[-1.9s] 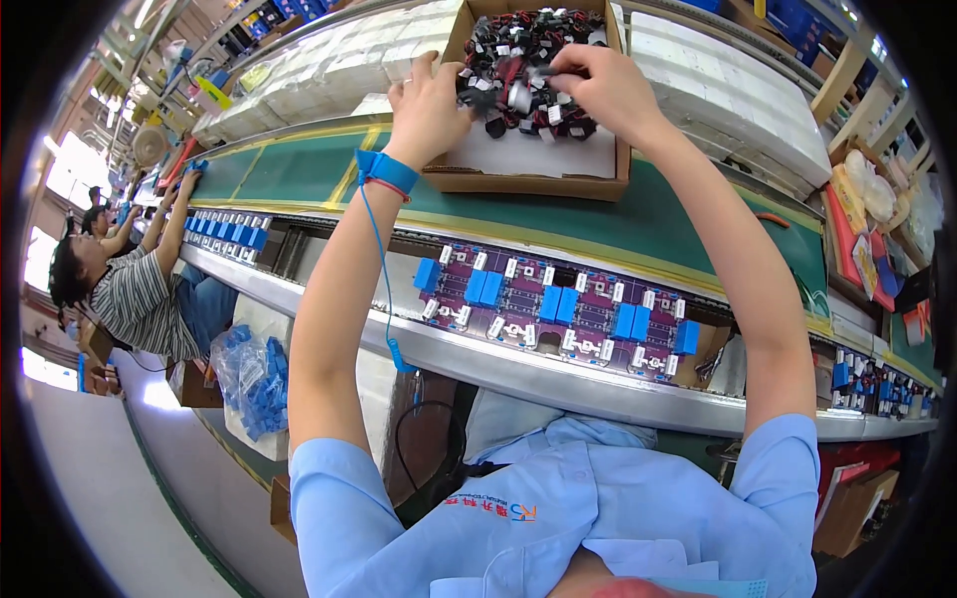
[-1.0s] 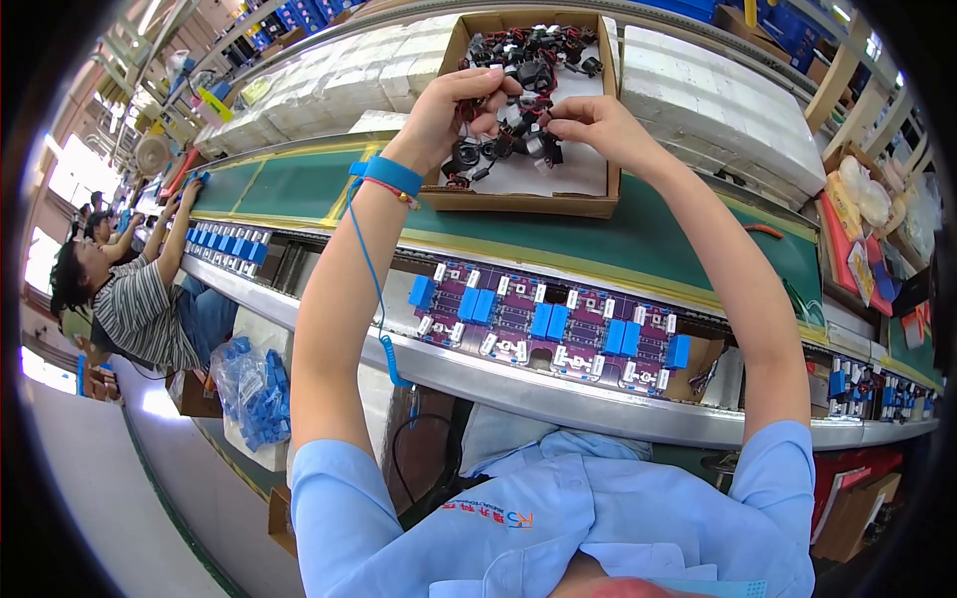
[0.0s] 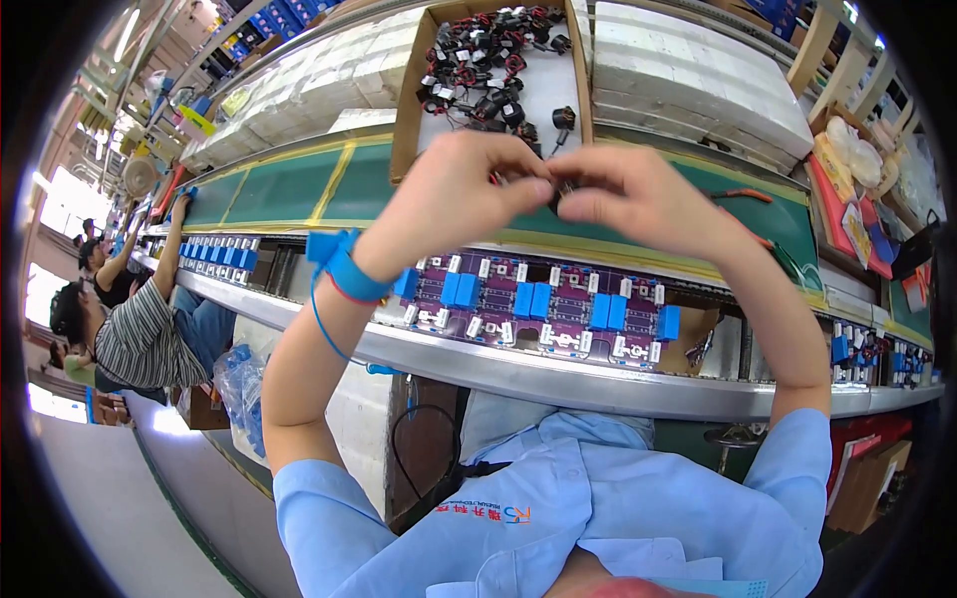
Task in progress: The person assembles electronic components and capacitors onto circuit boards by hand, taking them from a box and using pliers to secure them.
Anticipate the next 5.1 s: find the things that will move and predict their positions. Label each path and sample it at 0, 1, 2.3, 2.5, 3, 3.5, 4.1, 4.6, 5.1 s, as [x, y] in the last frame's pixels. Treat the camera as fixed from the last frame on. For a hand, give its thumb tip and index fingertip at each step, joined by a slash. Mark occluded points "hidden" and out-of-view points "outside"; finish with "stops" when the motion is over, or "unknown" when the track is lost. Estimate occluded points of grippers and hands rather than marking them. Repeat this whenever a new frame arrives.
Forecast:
purple circuit board with blue capacitors: [604, 312] [604, 312] [615, 325] [618, 325] [622, 329] [637, 341] [610, 314] stops
black round component with wires: [556, 191] [673, 258] [635, 319] stops
black round component with wires: [564, 118] [564, 118] hidden hidden hidden hidden hidden [612, 85] [700, 226]
left hand: [538, 191]/[537, 180] [655, 276]/[675, 240] [608, 314]/[642, 304] [610, 315]/[642, 304] [623, 322]/[650, 307] [632, 320]/[641, 308] [561, 131]/[537, 127] [602, 102]/[600, 117] [652, 257]/[646, 239]
right hand: [568, 201]/[548, 174] [698, 268]/[691, 233] [675, 328]/[672, 316] [673, 325]/[673, 315] [654, 329]/[662, 315] [660, 333]/[668, 311] [688, 298]/[683, 286] [722, 230]/[718, 199] [703, 229]/[687, 202]

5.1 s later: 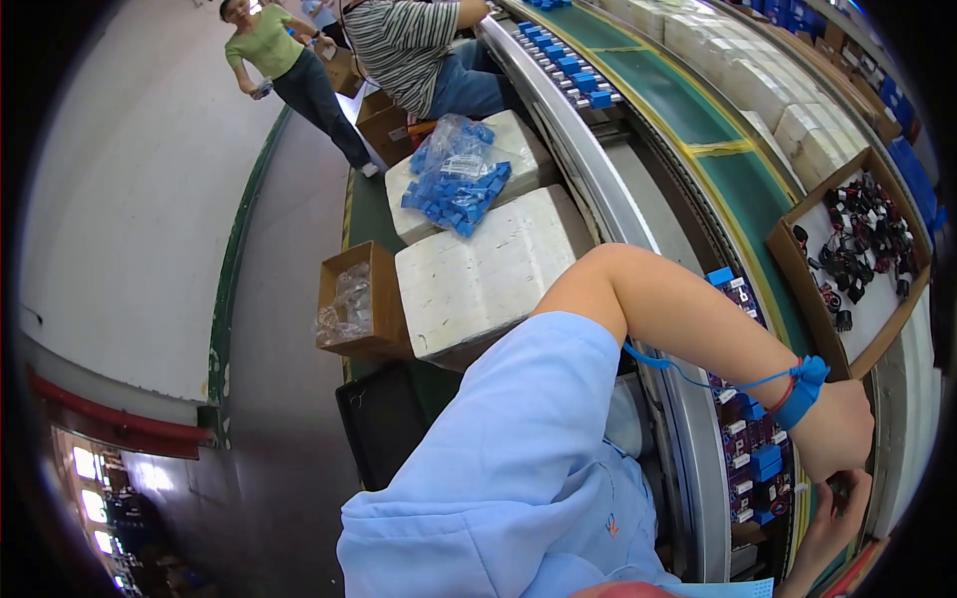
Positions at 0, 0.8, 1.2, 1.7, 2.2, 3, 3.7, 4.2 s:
black round component with wires: [840, 484] [834, 406] [802, 420] [795, 436] [782, 444] [757, 415] [752, 413] [750, 418]
left hand: [815, 466]/[823, 453] [815, 423]/[831, 407] [788, 429]/[804, 417] [784, 439]/[801, 428] [773, 445]/[792, 435] [755, 409]/[775, 418] [748, 403]/[769, 421] [752, 418]/[772, 432]
right hand: [829, 487]/[845, 463] [813, 505]/[828, 484] [766, 505]/[784, 488] [760, 511]/[777, 498] [761, 513]/[776, 501] [760, 505]/[775, 498] [761, 501]/[772, 502] [754, 507]/[761, 504]

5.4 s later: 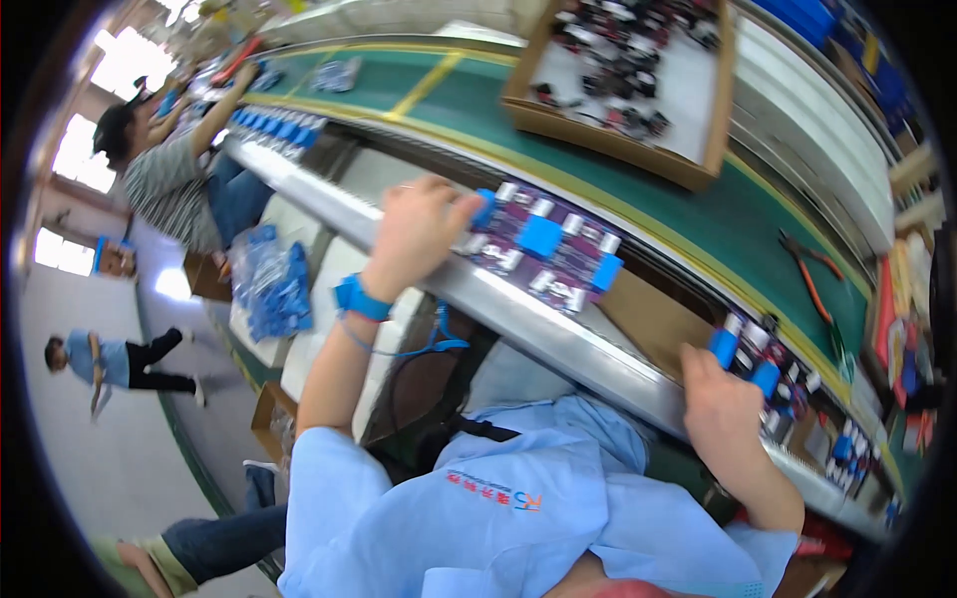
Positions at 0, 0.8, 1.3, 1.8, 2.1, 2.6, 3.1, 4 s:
purple circuit board with blue capacitors: [766, 377] [833, 441] [858, 471] stops
purple circuit board with blue capacitors: [538, 239] [681, 316] [681, 316] [681, 316] [681, 316] [681, 316] [681, 320] [674, 335]
black round component with wires: hidden [660, 120] [633, 75] [769, 238] [732, 286] [772, 277] [716, 325] [692, 326]
left hand: [484, 205]/[468, 197] [649, 128]/[627, 107] [637, 86]/[626, 77] [746, 228]/[724, 234] [714, 290]/[716, 277] [756, 287]/[782, 266] [693, 322]/[726, 313] [679, 316]/[707, 313]
right hand: [701, 385]/[695, 350] [798, 436]/[797, 420] [823, 461]/[826, 450] [767, 286]/[800, 240] [730, 305]/[747, 283] [776, 292]/[777, 262] [713, 347]/[726, 336] [723, 342]/[728, 350]

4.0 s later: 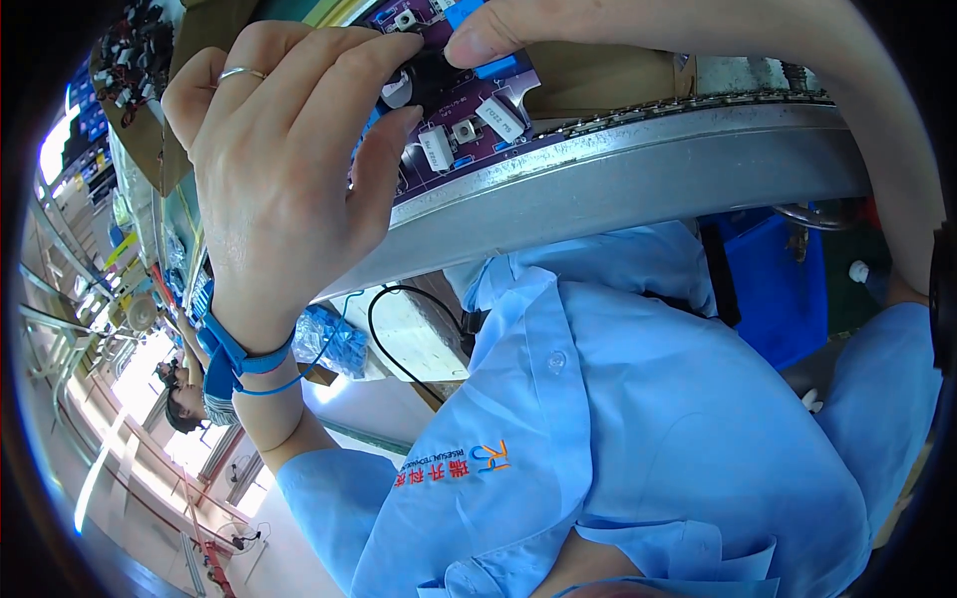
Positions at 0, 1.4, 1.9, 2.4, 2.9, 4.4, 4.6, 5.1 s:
purple circuit board with blue capacitors: [411, 127] [399, 102] [399, 102] [399, 102] [399, 102] [389, 110] [390, 109] [572, 18]
black round component with wires: [423, 78] [450, 65] stops
black round component with wires: hidden [106, 134] [136, 93] [90, 255] hidden [336, 145] [324, 150] [473, 61]
left hand: [384, 103]/[399, 48] [299, 29]/outside [153, 89]/[162, 105] [230, 144]/[218, 142] [157, 206]/[69, 201] [333, 160]/[334, 111] [344, 151]/[338, 106] [498, 69]/[463, 7]
right hand: [461, 46]/[540, 17] outside outside [244, 140]/[119, 121] unknown

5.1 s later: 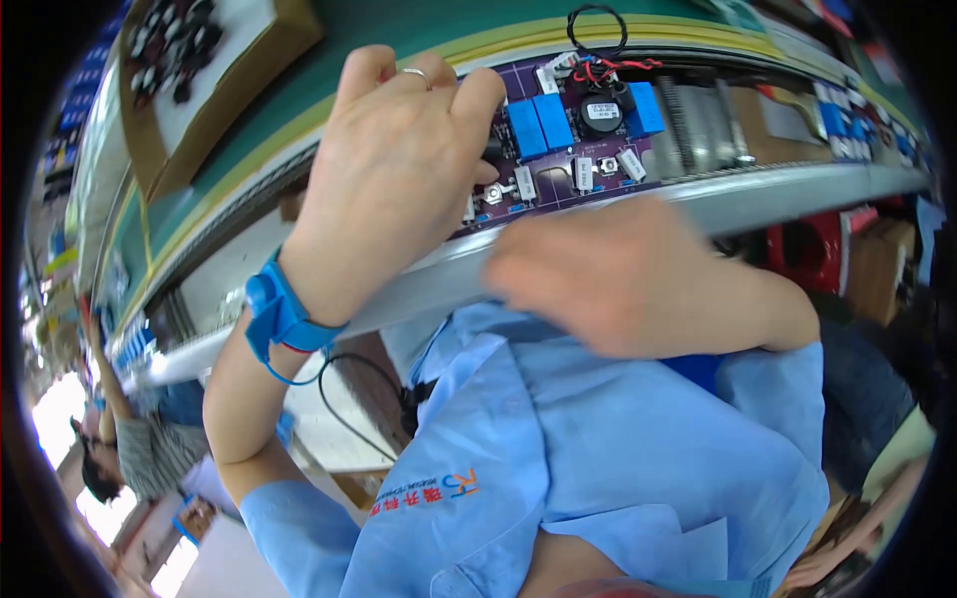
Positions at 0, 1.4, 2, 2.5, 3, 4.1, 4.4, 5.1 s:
purple circuit board with blue capacitors: [541, 132] hidden hidden [849, 111] stops
purple circuit board with blue capacitors: hidden [154, 313] [164, 323] [177, 330] [253, 256] [356, 196] stops
purple circuit board with blue capacitors: hidden [130, 345] [140, 351] [148, 355] [181, 307] [223, 274] stops
black round component with wires: hidden hidden hidden hidden [237, 33] outside [248, 29] [343, 31]
left hand: [478, 162]/[474, 115] [143, 363]/[139, 372] [143, 363]/[146, 368] [162, 369]/[154, 360] [213, 336]/[180, 332] [128, 148]/[84, 123] [171, 87]/[178, 98] [302, 77]/[266, 20]
right hand: [526, 287]/[523, 265] [823, 153]/[835, 157] [813, 133]/[813, 115] [753, 47]/[756, 46] [233, 30]/outside unknown

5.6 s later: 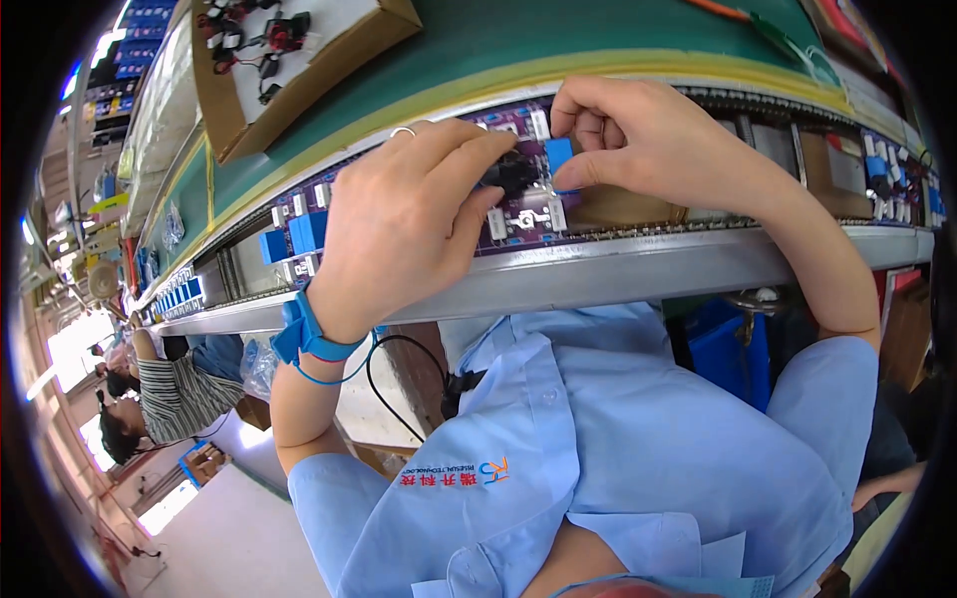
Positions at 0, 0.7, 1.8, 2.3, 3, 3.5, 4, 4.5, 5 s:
purple circuit board with blue capacitors: [478, 187] [507, 189] [511, 197] [524, 209] [466, 200] [466, 200] [466, 200] [466, 200] [459, 191]
black round component with wires: hidden hidden hidden hidden [252, 35] outside [471, 16] outside [393, 189]
left hand: [480, 196]/[508, 145] [481, 197]/[523, 154] [495, 188]/[517, 154] [524, 215]/[541, 139] [226, 26]/[214, 16] outside [466, 108]/[476, 94] [473, 58]/outside [381, 216]/[382, 165]
right hand: [563, 185]/[574, 143] [554, 184]/[579, 155] [550, 186]/[572, 159] [571, 192]/[578, 158] [623, 71]/[618, 68] [430, 19]/outside [558, 56]/outside outside [572, 161]/[558, 108]

